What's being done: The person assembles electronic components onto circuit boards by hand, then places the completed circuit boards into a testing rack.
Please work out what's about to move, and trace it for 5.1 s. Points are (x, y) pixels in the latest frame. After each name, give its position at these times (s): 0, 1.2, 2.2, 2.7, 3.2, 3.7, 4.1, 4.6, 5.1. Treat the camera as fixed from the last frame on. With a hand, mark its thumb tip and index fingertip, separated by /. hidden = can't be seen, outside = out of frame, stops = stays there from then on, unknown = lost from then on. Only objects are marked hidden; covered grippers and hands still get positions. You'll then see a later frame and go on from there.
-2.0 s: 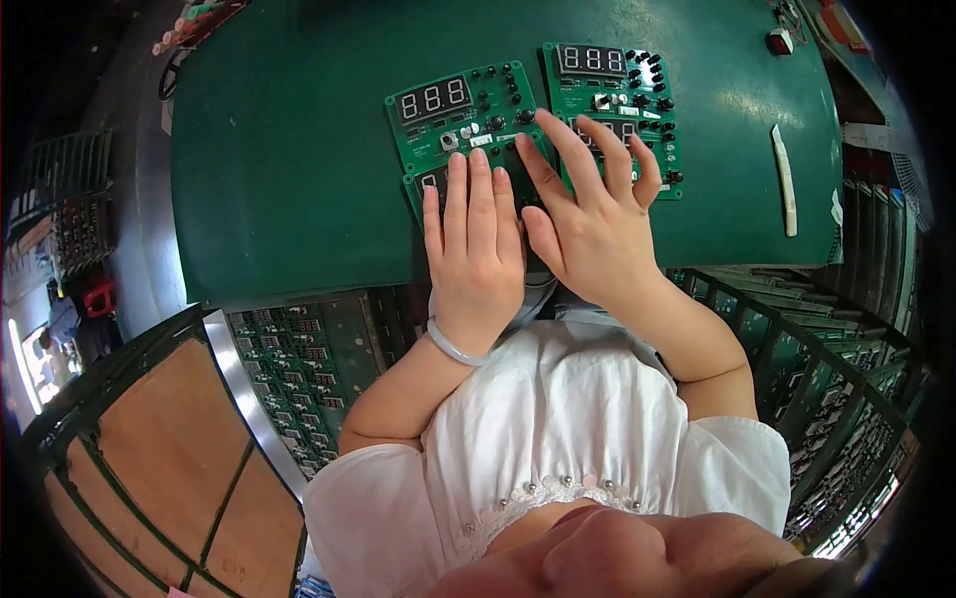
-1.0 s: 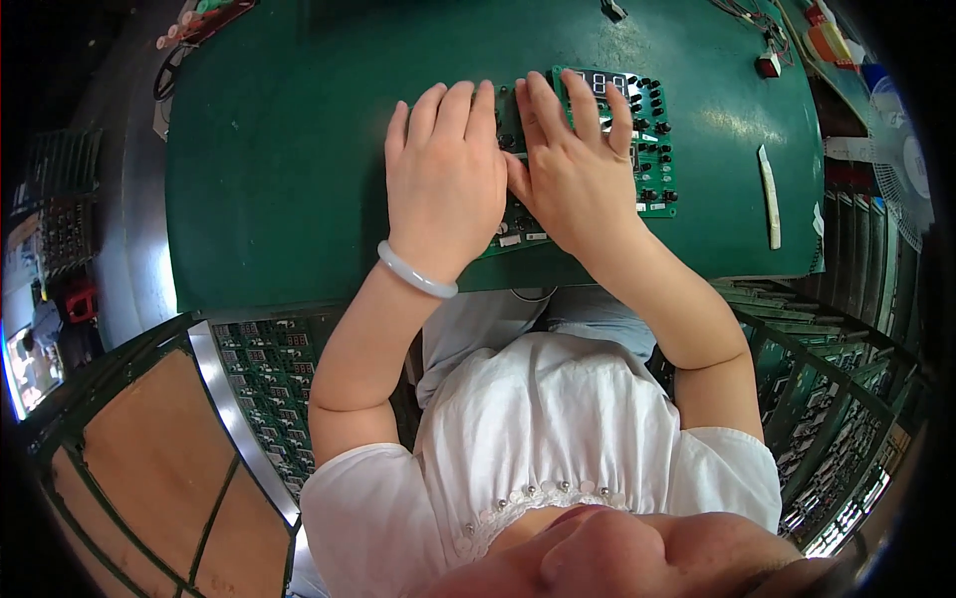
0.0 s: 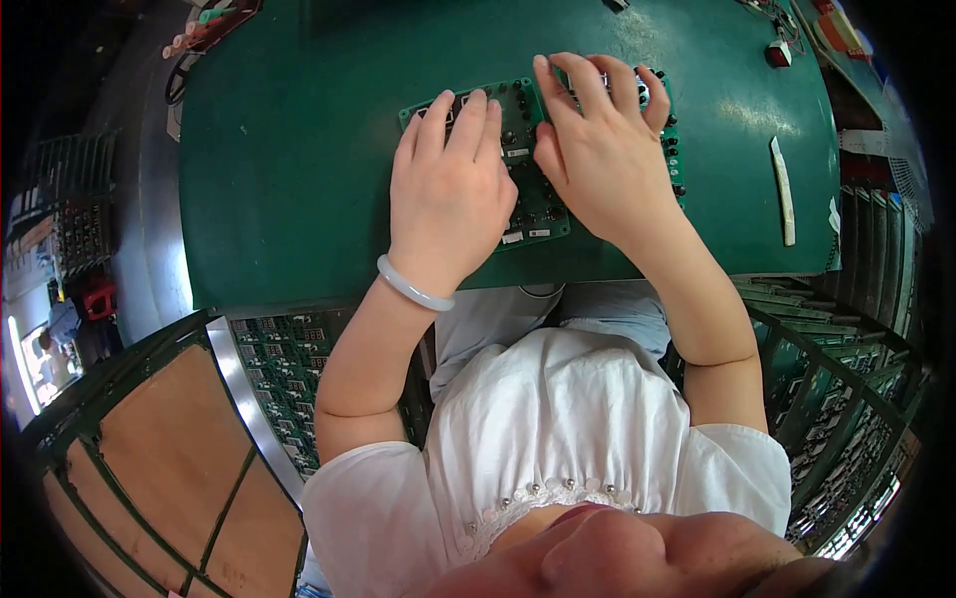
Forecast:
left hand: (493, 163)/(494, 109) (488, 168)/(487, 111) (608, 141)/(617, 79) (612, 122)/(618, 66) (613, 131)/(623, 78) (609, 136)/(620, 81) (612, 143)/(628, 94) (621, 112)/(631, 72) (618, 115)/(626, 70)
right hand: (546, 133)/(547, 77) (534, 155)/(542, 98) (643, 121)/(660, 76) (637, 117)/(652, 73) (642, 108)/(641, 70) (655, 111)/(654, 83) (657, 119)/(655, 93) (663, 114)/(653, 87) (656, 122)/(646, 87)

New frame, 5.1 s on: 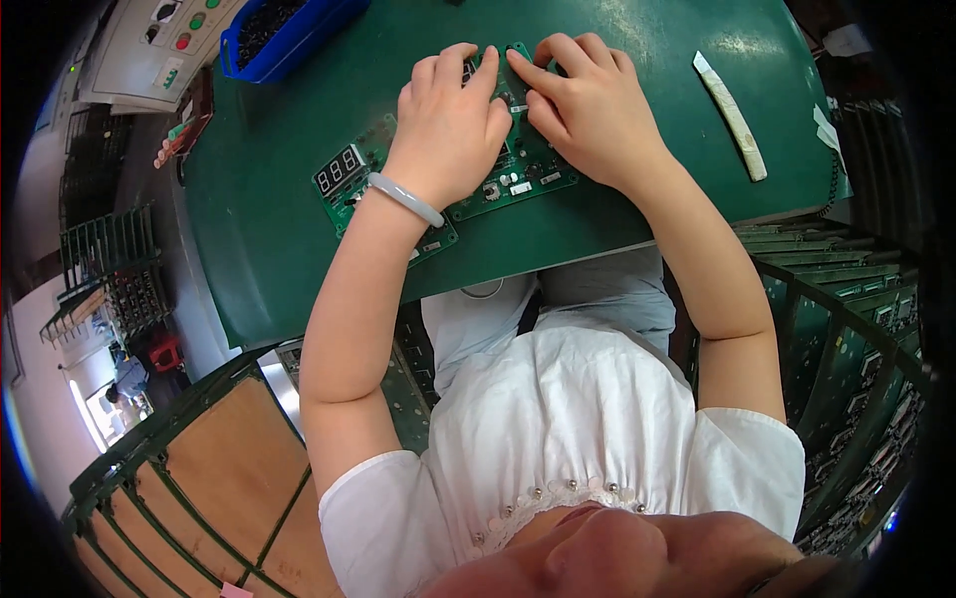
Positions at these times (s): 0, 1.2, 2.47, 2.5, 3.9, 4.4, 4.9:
left hand: (494, 106)/(493, 57) (529, 181)/(510, 124) (534, 177)/(512, 121) (533, 177)/(513, 121) (338, 264)/(325, 244) stops
right hand: (538, 95)/(520, 63) (563, 169)/(555, 116) (570, 162)/(562, 110) (571, 163)/(562, 111) outside outside outside

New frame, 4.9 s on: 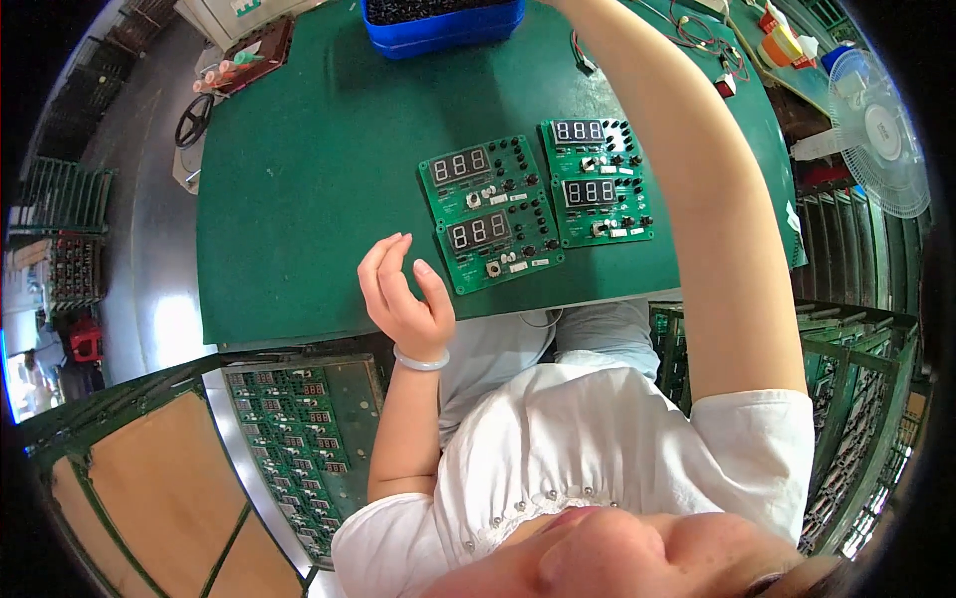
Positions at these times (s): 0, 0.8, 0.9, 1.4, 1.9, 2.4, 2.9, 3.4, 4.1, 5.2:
small black button cap: hidden (595, 208) (599, 208) (610, 216) (640, 199) (627, 197) (633, 183) (623, 182) (632, 189) (625, 193)
left hand: (415, 262)/(404, 239) (604, 233)/(587, 191) (600, 225)/(589, 198) (605, 223)/(603, 205) (602, 214)/(594, 199) (607, 202)/(617, 194) (608, 195)/(621, 186) (612, 192)/(622, 178) (605, 181)/(608, 177) (578, 169)/(584, 162)
right hand: outside (601, 220)/(594, 208) (605, 222)/(598, 207) (620, 230)/(622, 213) (650, 205)/(648, 196) (636, 204)/(634, 201) (636, 197)/(640, 202) (627, 189)/(627, 184) (641, 191)/(643, 190) (633, 201)/(636, 191)

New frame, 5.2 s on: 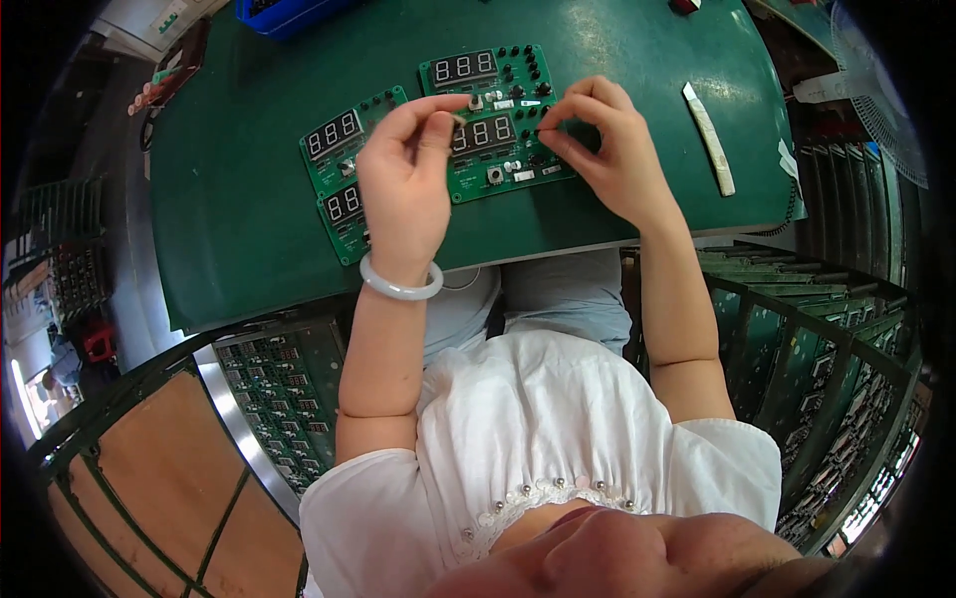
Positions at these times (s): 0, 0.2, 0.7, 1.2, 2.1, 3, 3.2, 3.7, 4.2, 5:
left hand: (451, 113)/(464, 104) (400, 118)/(414, 109) outside outside (542, 192)/(540, 138) (539, 177)/(535, 126) (540, 170)/(534, 117) (538, 168)/(526, 105) (519, 174)/(508, 120) (532, 199)/(512, 143)
right hand: (550, 140)/(551, 128) (541, 148)/(540, 138) (539, 148)/(546, 147) (578, 167)/(570, 133) (563, 178)/(563, 135) (558, 171)/(555, 122) (557, 167)/(554, 119) (564, 153)/(556, 112) (548, 160)/(538, 114) (561, 177)/(554, 137)

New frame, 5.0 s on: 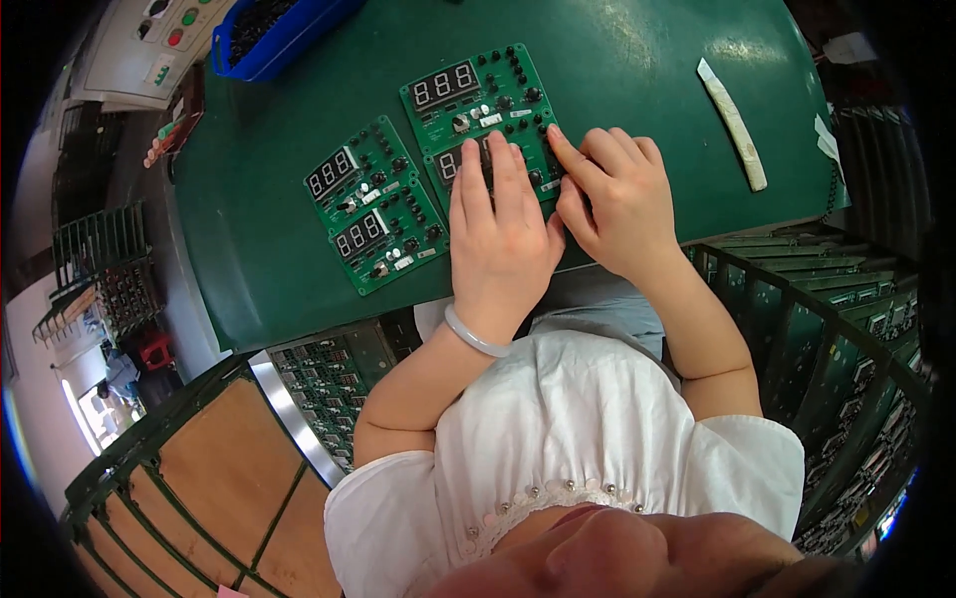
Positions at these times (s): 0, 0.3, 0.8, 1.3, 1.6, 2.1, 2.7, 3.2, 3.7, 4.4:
green double circuit board with digit displays: (373, 203) (373, 203) (373, 203) (366, 204) (375, 212) (378, 219) (385, 237) (377, 242) (376, 248) (375, 258)
green double circuit board with digit displays: (482, 127) (482, 127) (482, 127) (498, 127) (502, 157) (462, 171) (483, 196) (452, 210) stops
left hand: (545, 209)/(513, 154) (518, 231)/(497, 169) (425, 272)/(334, 222) (434, 231)/(355, 168) (431, 242)/(371, 188) (403, 255)/(354, 205) (332, 311)/(332, 270) (352, 307)/(341, 261) (335, 290)/(332, 248) (339, 266)/(344, 250)
right hand: (570, 185)/(557, 142) (570, 179)/(550, 128) (532, 152)/(529, 66) (473, 118)/(446, 71) (484, 144)/(456, 97) (446, 164)/(434, 118) (563, 193)/(562, 153) (475, 296)/(446, 275) (481, 296)/(463, 272) (487, 303)/(468, 274)

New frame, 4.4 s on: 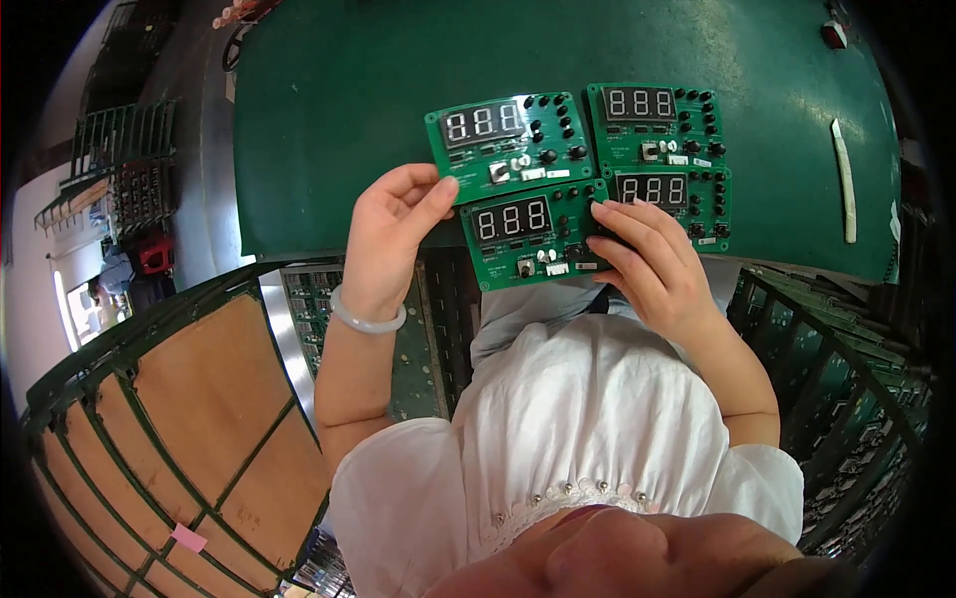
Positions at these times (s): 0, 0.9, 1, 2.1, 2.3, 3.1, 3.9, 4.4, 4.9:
green double circuit board with digit displays: (520, 190) (501, 232) (502, 233) (530, 282) (545, 290) (610, 305) (589, 308) (589, 308) (585, 299)
left hand: (448, 189)/(453, 173) (446, 252)/(450, 228) (448, 256)/(454, 231) (459, 302)/(456, 266) (469, 306)/(465, 264) (541, 317)/(539, 271) (520, 315)/(518, 270) (514, 311)/(518, 272) (514, 300)/(522, 297)
right hand: (606, 278)/(603, 240) (600, 297)/(590, 263) (600, 294)/(588, 261) (606, 319)/(616, 321) (621, 318)/(632, 329) (694, 286)/(678, 276) (657, 304)/(653, 313) (657, 306)/(653, 312) unknown

